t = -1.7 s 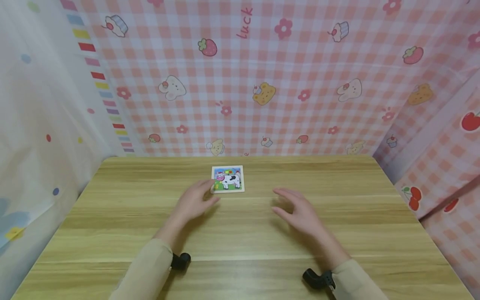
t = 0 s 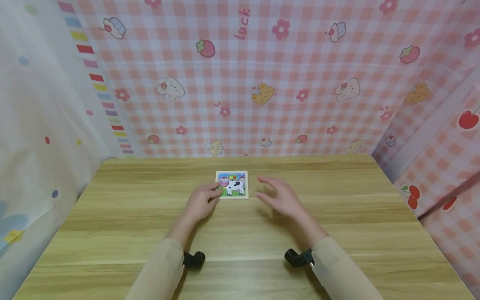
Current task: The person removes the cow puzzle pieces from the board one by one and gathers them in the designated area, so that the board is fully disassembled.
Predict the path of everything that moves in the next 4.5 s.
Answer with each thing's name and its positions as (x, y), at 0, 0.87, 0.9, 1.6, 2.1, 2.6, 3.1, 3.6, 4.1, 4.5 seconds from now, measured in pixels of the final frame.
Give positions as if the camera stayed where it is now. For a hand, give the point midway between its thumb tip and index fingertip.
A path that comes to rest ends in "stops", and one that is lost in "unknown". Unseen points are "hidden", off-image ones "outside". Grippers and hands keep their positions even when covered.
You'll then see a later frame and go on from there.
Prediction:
wooden cow puzzle board: (232, 185) (238, 194) (238, 194) (246, 204) (247, 206) (248, 206) (252, 213) (254, 216) stops
blue puzzle piece with cow's head top: (223, 178) (223, 178) (223, 178) (223, 178) (223, 178) (223, 178) (223, 178) (223, 178) (223, 178) (243, 204)
left hand: (222, 192) (227, 203) (228, 204) (234, 213) (236, 217) (236, 218) (239, 224) stops
right hand: (255, 184) (246, 181) (246, 181) (246, 186) (244, 194) (240, 192) (240, 198) (240, 202) stops

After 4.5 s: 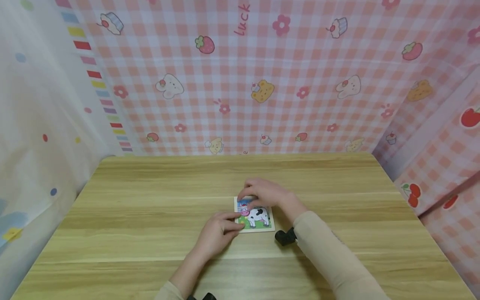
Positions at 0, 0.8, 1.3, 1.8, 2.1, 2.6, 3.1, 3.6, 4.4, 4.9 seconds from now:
blue puzzle piece with cow's head top: (242, 204) (242, 203) (243, 203) (243, 203) (244, 203) (244, 205) (257, 201) (280, 200) (297, 198) (297, 197)
right hand: (241, 203) (240, 201) (241, 200) (241, 200) (241, 200) (243, 200) (256, 196) (277, 194) (293, 193) (293, 192)

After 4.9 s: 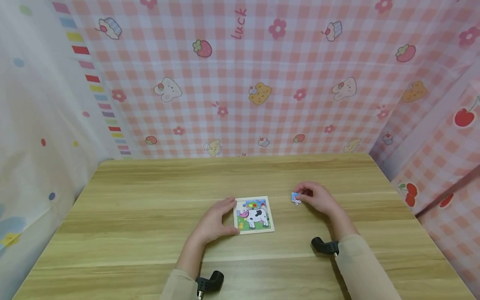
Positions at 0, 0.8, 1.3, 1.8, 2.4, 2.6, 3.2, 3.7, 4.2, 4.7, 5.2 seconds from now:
right hand: (292, 193) (291, 196) (295, 193) (284, 190) (258, 200) (254, 203) (247, 206) stops

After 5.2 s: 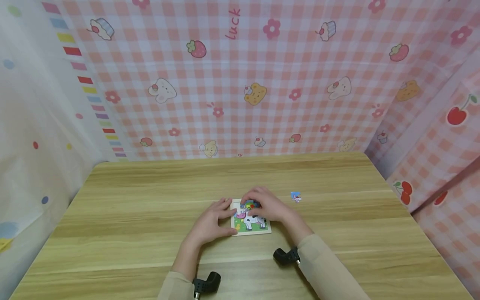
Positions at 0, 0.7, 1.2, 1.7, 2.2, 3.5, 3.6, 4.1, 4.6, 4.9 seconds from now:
blue puzzle piece with colorful spots: (249, 206) (248, 205) (249, 203) (257, 202) (283, 197) (312, 196) (311, 196) stops
right hand: (243, 206) (245, 200) (245, 199) (254, 197) (280, 193) (308, 191) stops

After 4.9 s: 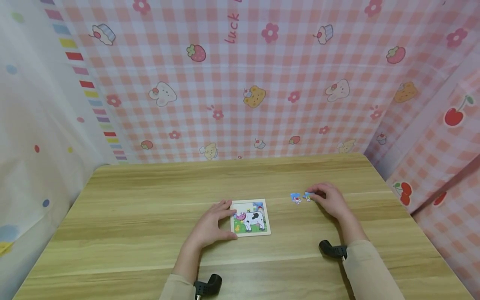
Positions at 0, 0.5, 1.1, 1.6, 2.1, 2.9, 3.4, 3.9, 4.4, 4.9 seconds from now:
right hand: (305, 192) (308, 187) (311, 187) (285, 199) (262, 207) (253, 209) (252, 211) (253, 209) (253, 208) (252, 204)

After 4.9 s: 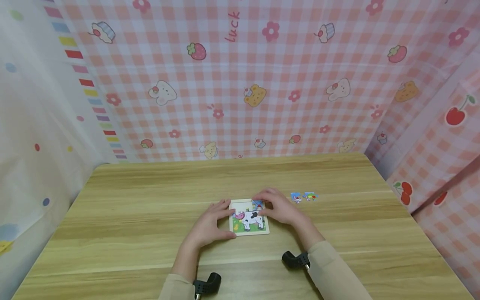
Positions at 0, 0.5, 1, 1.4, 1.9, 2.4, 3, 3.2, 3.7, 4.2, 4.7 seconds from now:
blue puzzle piece with farmhouse: (257, 205) (257, 205) (258, 205) (260, 204) (276, 204) (300, 202) (321, 199) (323, 199) stops
right hand: (253, 204) (253, 202) (253, 201) (256, 198) (272, 199) (296, 197) (316, 193) (319, 193) stops

